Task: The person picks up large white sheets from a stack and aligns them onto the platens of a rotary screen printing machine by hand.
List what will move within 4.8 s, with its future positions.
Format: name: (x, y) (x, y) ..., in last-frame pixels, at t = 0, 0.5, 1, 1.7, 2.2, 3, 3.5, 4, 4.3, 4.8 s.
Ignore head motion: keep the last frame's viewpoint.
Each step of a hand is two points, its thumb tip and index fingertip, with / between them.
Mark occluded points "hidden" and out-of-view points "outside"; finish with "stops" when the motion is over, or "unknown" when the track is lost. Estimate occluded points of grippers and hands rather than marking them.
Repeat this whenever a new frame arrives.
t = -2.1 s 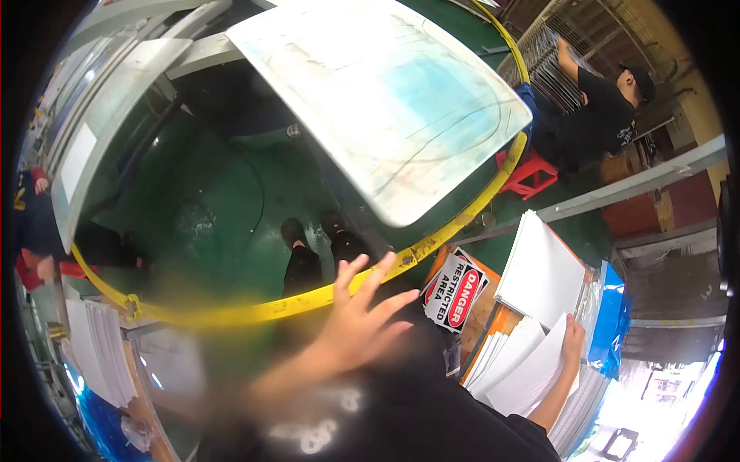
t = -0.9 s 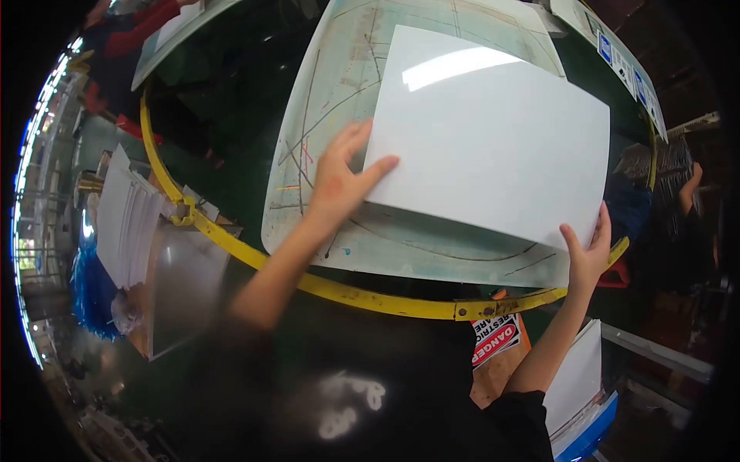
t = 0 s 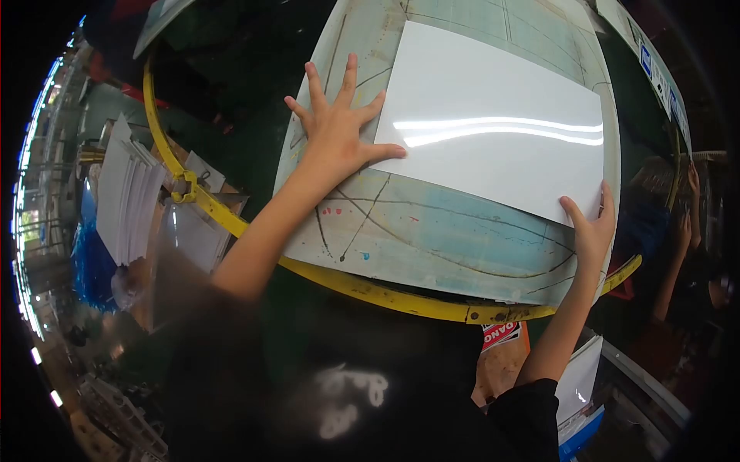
glossy white sheet: (495, 122) (494, 123) (490, 121) (527, 148) (527, 148) (527, 148) (527, 148) (527, 148) (527, 148) hidden
glossy white sheet: hidden hidden hidden hidden (486, 446) outside (510, 451) (503, 457) stops
left hand: (403, 159)/(381, 101) (404, 157)/(384, 99) (402, 154)/(387, 101) (388, 212)/(364, 149) (439, 352)/(453, 350) (474, 395)/(510, 380) (484, 447)/(503, 425) (488, 437)/(506, 425) (491, 436)/(507, 423) (493, 433)/(509, 421)

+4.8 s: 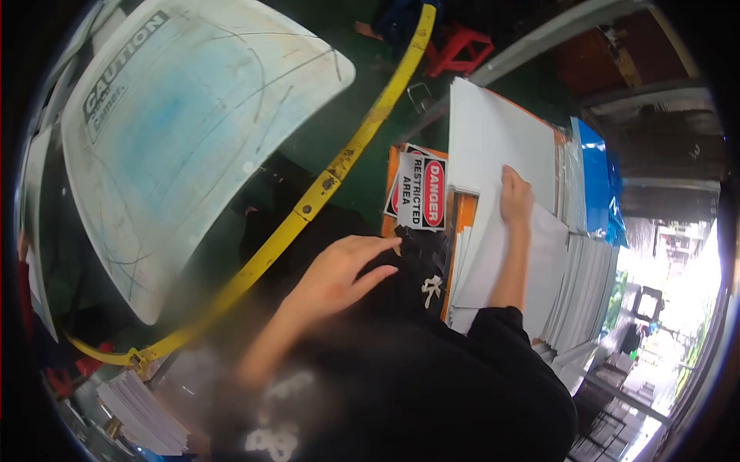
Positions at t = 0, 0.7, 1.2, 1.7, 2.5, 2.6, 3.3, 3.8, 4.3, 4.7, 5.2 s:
glossy white sheet: (509, 263) (60, 173) (81, 174) (99, 164) (102, 164) (101, 165) (100, 168) (93, 171) stops
glossy white sheet: hidden hidden hidden hidden hidden hidden hidden hidden (501, 258) (516, 243) (285, 193)
left hand: (391, 272)/(397, 243) (178, 244)/(181, 203) (97, 217)/(86, 206) (125, 217)/(103, 204) (128, 218)/(106, 207) (128, 218)/(106, 207) (129, 218)/(108, 209) (160, 245)/(134, 219) (250, 249)/(235, 222) (301, 271)/(294, 228) (290, 277)/(292, 242)
right hand: (512, 170)/(508, 181) (245, 40)/outside (207, 64)/(230, 19) (203, 83)/(219, 37) (204, 89)/(218, 44) (204, 89)/(218, 43) (202, 89)/(193, 56) (411, 164)/(404, 111) (506, 228)/(525, 200) (564, 160)/(559, 185) (286, 28)/(354, 8)

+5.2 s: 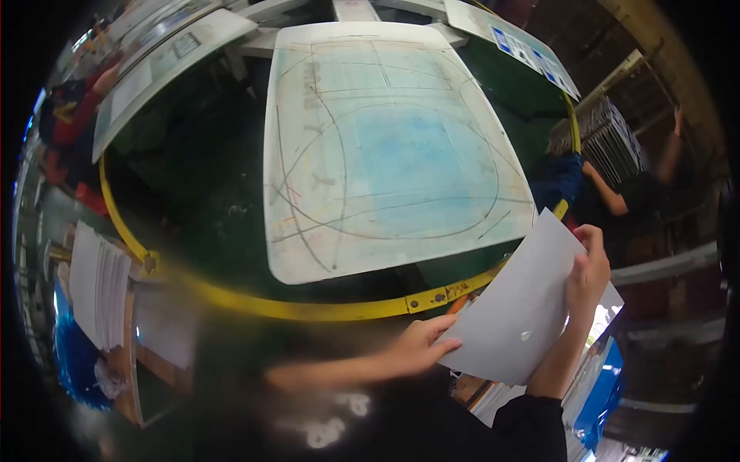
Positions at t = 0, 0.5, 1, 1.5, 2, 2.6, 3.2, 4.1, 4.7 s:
glossy white sheet: (530, 306) (426, 166) (360, 128) (347, 135) (343, 139) (344, 136) (376, 144) stops
left hand: (455, 344)/(463, 324) (361, 221)/(342, 186) (306, 183)/(292, 149) (303, 185)/(288, 153) (303, 186)/(289, 155) (301, 184)/(289, 153) (339, 206)/(360, 192) (429, 342)/(436, 354) (427, 342)/(437, 350)
right hand: (583, 251)/(580, 235) (527, 229)/(539, 220) (446, 165)/(479, 153) (433, 167)/(469, 152) (432, 165)/(464, 150) (431, 170)/(466, 156) (476, 218)/(487, 194) (526, 390)/(542, 376) (523, 399)/(545, 382)

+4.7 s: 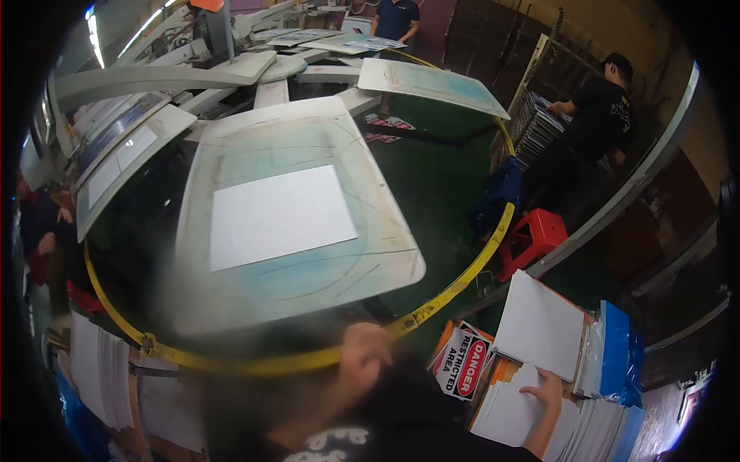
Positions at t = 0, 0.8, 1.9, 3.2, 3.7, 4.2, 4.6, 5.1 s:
glossy white sheet: (523, 416) (521, 420) (453, 283) (294, 210) (294, 211) (297, 212) (294, 214) (304, 212)
left hand: (376, 356)/(384, 360) (373, 353)/(382, 359) (408, 329)/(411, 314) (258, 252)/(239, 224) (259, 253)/(239, 224) (259, 253)/(240, 225) (258, 252)/(240, 225) (270, 269)/(263, 245)
right hand: (521, 393)/(539, 370) (529, 384)/(542, 371) (421, 220)/(426, 207) (353, 214)/(376, 188) (353, 219)/(376, 192) (352, 218)/(378, 192) (360, 211)/(372, 182) (411, 259)/(407, 229)

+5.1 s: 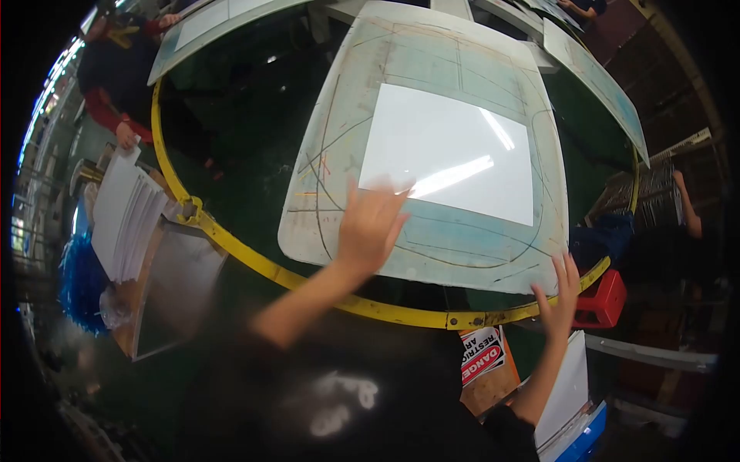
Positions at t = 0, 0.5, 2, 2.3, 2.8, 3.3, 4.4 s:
glossy white sheet: hidden (499, 449) (532, 447) (568, 380) (510, 182) (446, 145) (439, 148)
left hand: (400, 218)/(410, 188) (455, 359)/(486, 360) (482, 388)/(493, 369) (514, 389)/(527, 368) (437, 208)/(425, 174) (384, 171)/(368, 129) (381, 170)/(371, 134)
right hand: (538, 286)/(557, 258) (510, 437)/(540, 415) (575, 411)/(571, 414) (616, 298)/(614, 297) (588, 271)/(599, 265) (525, 198)/(550, 196) (512, 202)/(539, 201)

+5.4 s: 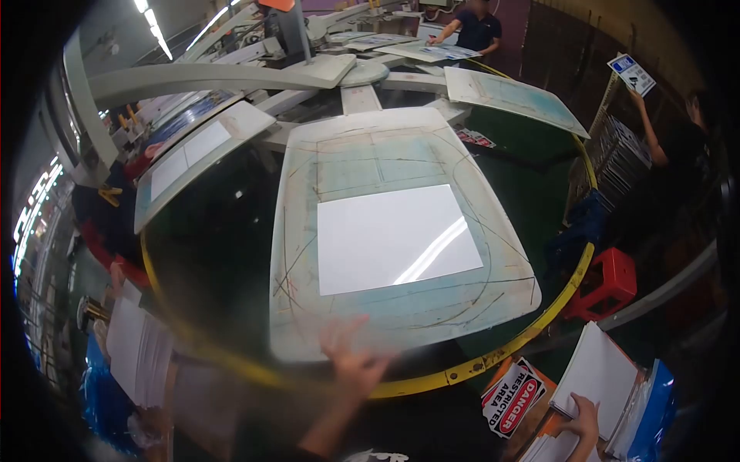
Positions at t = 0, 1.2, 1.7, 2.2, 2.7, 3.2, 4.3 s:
glossy white sheet: (557, 450) (568, 457) (583, 382) (519, 318) (398, 249) (368, 237) (370, 242)
left hand: (390, 356)/(382, 355) (460, 404)/(444, 398) (516, 433)/(524, 404) (431, 361)/(432, 339) (351, 288)/(330, 258) (331, 290)/(312, 238) (330, 294)/(316, 248)
right hand: (556, 430)/(575, 398) (624, 409)/(611, 423) (561, 307)/(565, 308) (609, 347)/(626, 337) (494, 262)/(521, 245) (446, 250)/(480, 231) (442, 251)/(478, 232)

